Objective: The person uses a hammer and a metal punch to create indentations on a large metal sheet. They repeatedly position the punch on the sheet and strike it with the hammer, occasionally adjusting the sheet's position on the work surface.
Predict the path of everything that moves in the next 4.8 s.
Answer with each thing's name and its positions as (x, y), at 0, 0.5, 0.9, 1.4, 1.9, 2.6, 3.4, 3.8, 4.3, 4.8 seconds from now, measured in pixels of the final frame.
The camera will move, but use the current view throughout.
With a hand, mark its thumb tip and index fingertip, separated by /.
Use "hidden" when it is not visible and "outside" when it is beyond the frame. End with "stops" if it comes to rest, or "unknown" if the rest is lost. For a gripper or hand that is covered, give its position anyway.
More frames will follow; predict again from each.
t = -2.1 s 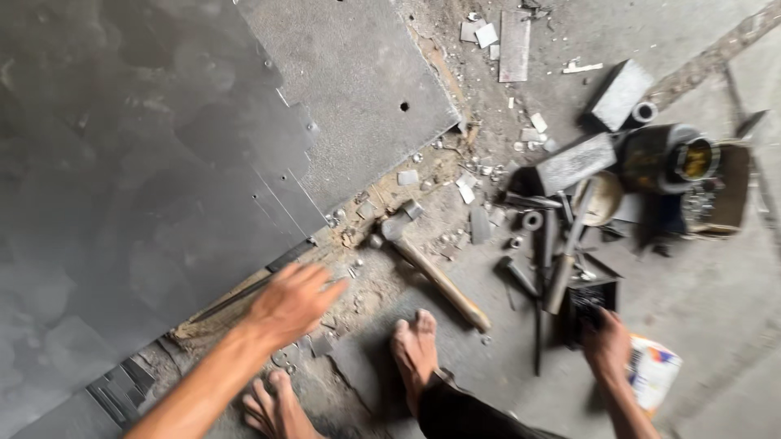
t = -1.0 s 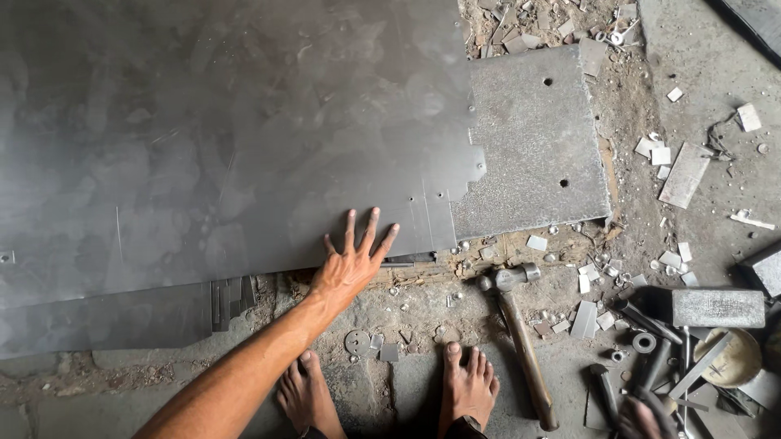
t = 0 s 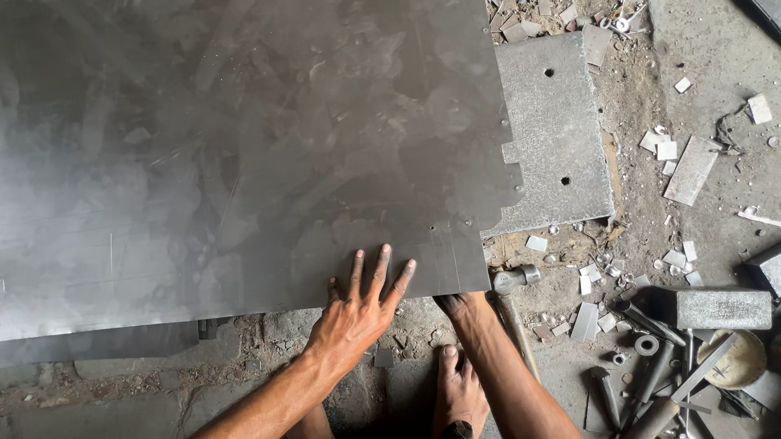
large gray metal sheet with notched edge: (250, 152) (253, 153) (248, 147) (260, 150) (303, 141) (296, 145) (268, 147) (423, 170) stops
ball-peen hammer with wooden handle: (515, 329) (515, 329) (515, 329) (515, 329) (515, 329) (515, 329) (516, 330) (530, 261) (530, 219) (536, 226)
left hand: (374, 303)/(407, 266) (375, 303)/(409, 265) (391, 292)/(435, 248) (419, 274)/(459, 218) (418, 280)/(455, 214) (424, 277)/(458, 213) (413, 264)/(448, 187) (422, 270)/(448, 188) (430, 262)/(438, 189) (429, 259)/(443, 182)
right hand: (457, 235)/(441, 229) (458, 232)/(441, 225) (467, 244)/(454, 237) (468, 253)/(463, 244) (486, 245)/(483, 240) (481, 226)/(472, 227) (504, 341)/(522, 333) (516, 267)/(538, 235) (523, 296)/(530, 287) (586, 340)/(608, 342)

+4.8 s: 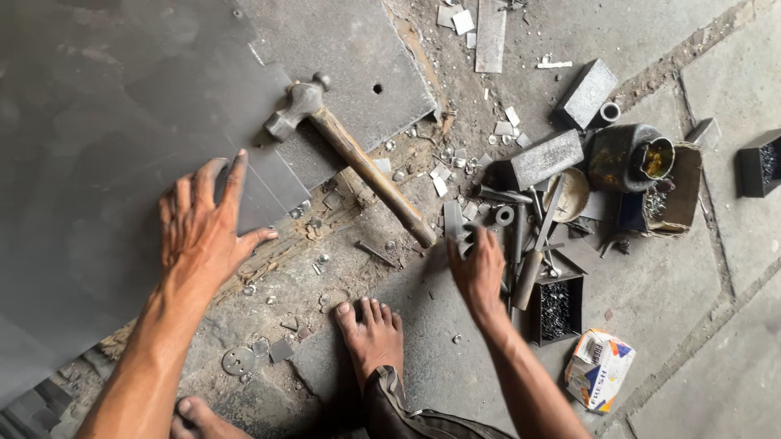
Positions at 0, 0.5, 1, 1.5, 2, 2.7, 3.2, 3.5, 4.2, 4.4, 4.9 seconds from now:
ball-peen hammer with wooden handle: (356, 159) (356, 159) (356, 159) (356, 159) (356, 159) (356, 159) (356, 159) (356, 159) (345, 159) (369, 169) (343, 163)
small flat metal strip: (453, 219) (453, 250) (408, 292) (337, 238) (235, 175) (216, 167) (258, 168) (251, 170) (259, 170) stops
short hollow metal tube punch: (476, 256) (479, 267) hidden hidden hidden hidden hidden (257, 153) stops
left hand: (272, 243)/(240, 157) (371, 278)/(383, 260) (377, 298)/(389, 280) (332, 259)/(323, 240) (244, 192)/(222, 180) (222, 186)/(198, 170) (255, 189)/(238, 169) (251, 190)/(234, 168) (257, 186)/(238, 166) stops
right hand: (451, 243)/(467, 236) (459, 262)/(459, 260) (420, 289)/(419, 292) (436, 240)/(430, 238) (439, 230)/(437, 226) (489, 230)/(491, 227) (336, 171)/(334, 151) (274, 166)/(265, 149) (343, 167)/(349, 131) (376, 194)/(383, 168) (342, 191)/(341, 164)

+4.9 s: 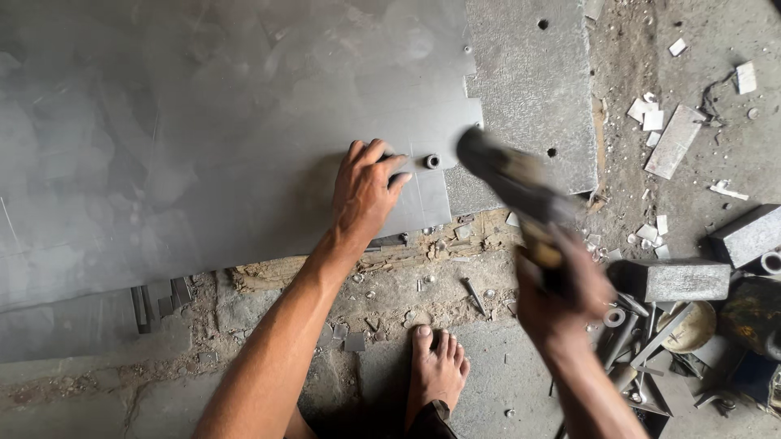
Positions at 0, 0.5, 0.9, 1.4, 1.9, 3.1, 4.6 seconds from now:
ball-peen hammer with wooden handle: (533, 219) (511, 206) (506, 213) (496, 210) (525, 219) (533, 225) (467, 211)
short hollow metal tube punch: (431, 161) (432, 163) (422, 160) (421, 163) (418, 159) (404, 163) (381, 128)
left hand: (409, 180)/(403, 159) (429, 177)/(422, 149) (421, 168)/(412, 154) (421, 172)/(412, 156) (421, 175)/(412, 157) (408, 173)/(400, 152) (396, 152)/(380, 130)
right hand: (511, 239)/(531, 219) (502, 247)/(529, 203) (505, 257)/(530, 216) (495, 247)/(513, 212) (507, 260)/(521, 236) (525, 275)/(558, 233) (472, 249)/(492, 221)

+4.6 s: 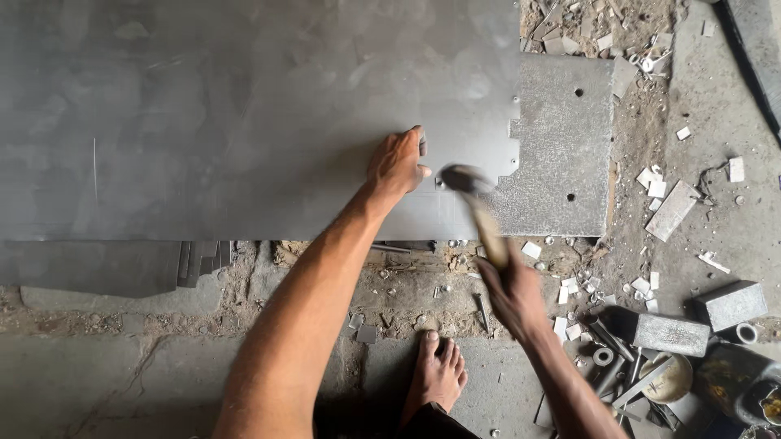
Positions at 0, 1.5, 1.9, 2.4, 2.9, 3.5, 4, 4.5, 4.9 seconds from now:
large gray metal sheet with notched edge: (256, 119) (256, 119) (256, 119) (256, 119) (256, 119) (256, 119) (219, 102) (185, 107) (167, 11)
ball-peen hammer with wooden handle: (486, 228) (509, 255) (503, 236) (528, 264) (650, 359) (527, 339) (539, 375) outside outside
left hand: (426, 172)/(416, 151) (427, 171)/(417, 148) (433, 167)/(413, 145) (434, 171)/(412, 147) (435, 166)/(413, 141) (444, 309)/(449, 300) (231, 223)/(229, 222) (166, 231)/(180, 228) (66, 198)/outside
right hand: (487, 261)/(505, 240) (481, 279)/(485, 265) (493, 267)/(499, 264) (491, 284)/(495, 278) (496, 304)/(497, 306) (513, 332)/(524, 323) (392, 270)/(381, 228) (389, 247)/(365, 217) (439, 229)/(399, 193)

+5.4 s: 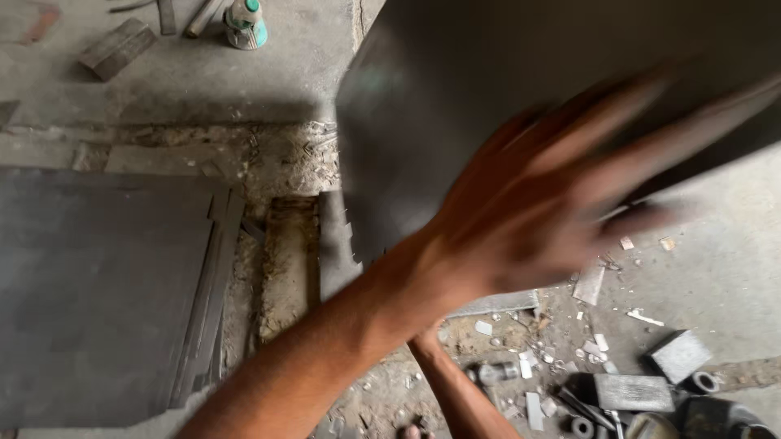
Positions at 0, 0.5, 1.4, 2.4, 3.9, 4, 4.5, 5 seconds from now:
large gray metal sheet with notched edge: (537, 85) (483, 138) (466, 147) (466, 147) (419, 221) (414, 224) (456, 205) (434, 210)
ball-peen hammer with wooden handle: (502, 388) (507, 387) (568, 303) (407, 279) (504, 381) stops
long pointed steel punch: (368, 311) (368, 311) (368, 311) (368, 311) (323, 265) (326, 257) (335, 256) (323, 242)
left hand: (546, 193)/(568, 129) (392, 280)/(357, 223) (398, 286)/(358, 223) (399, 291)/(357, 228) (347, 265)/(346, 263) (347, 260)/(344, 255) (347, 237)/(348, 246) (348, 237)/(348, 244)
right hand: (399, 292)/(408, 272) (508, 394)/(528, 388) (499, 286)/(496, 286) (425, 310)/(435, 315) (514, 395)/(518, 386) (519, 392)/(521, 381) (452, 388)/(452, 377) (421, 284)/(419, 279)

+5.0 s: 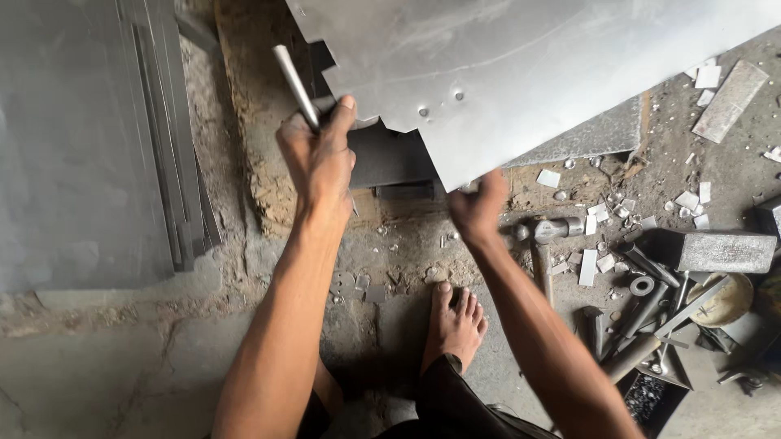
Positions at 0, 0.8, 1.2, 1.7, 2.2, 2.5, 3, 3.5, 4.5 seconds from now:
large gray metal sheet with notched edge: (512, 61) (492, 103) (485, 95) (472, 97) (491, 102) (520, 91) stops
ball-peen hammer with wooden handle: (543, 268) (543, 268) (543, 268) (546, 277) (548, 285) (550, 286) (590, 263) (612, 197) (575, 216)
long pointed steel punch: (307, 110) (299, 123) (308, 138) (291, 143) (345, 104) (346, 102) (453, 109) (448, 138) (441, 137)
left hand: (349, 99)/(349, 110) (344, 120)/(342, 134) (339, 134)/(339, 139) (323, 127)/(324, 128) (360, 103)/(334, 78) (363, 105)/(341, 79) (437, 117)/(445, 98) (442, 130)/(447, 123) (433, 129)/(440, 113)
right hand: (459, 160)/(458, 152) (551, 167)/(547, 177) (502, 169)/(499, 174) (513, 189)/(508, 191) (536, 319)/(567, 307) (546, 319)/(559, 308) (599, 323)/(630, 268) (643, 293)/(656, 211) (611, 294)/(635, 216)

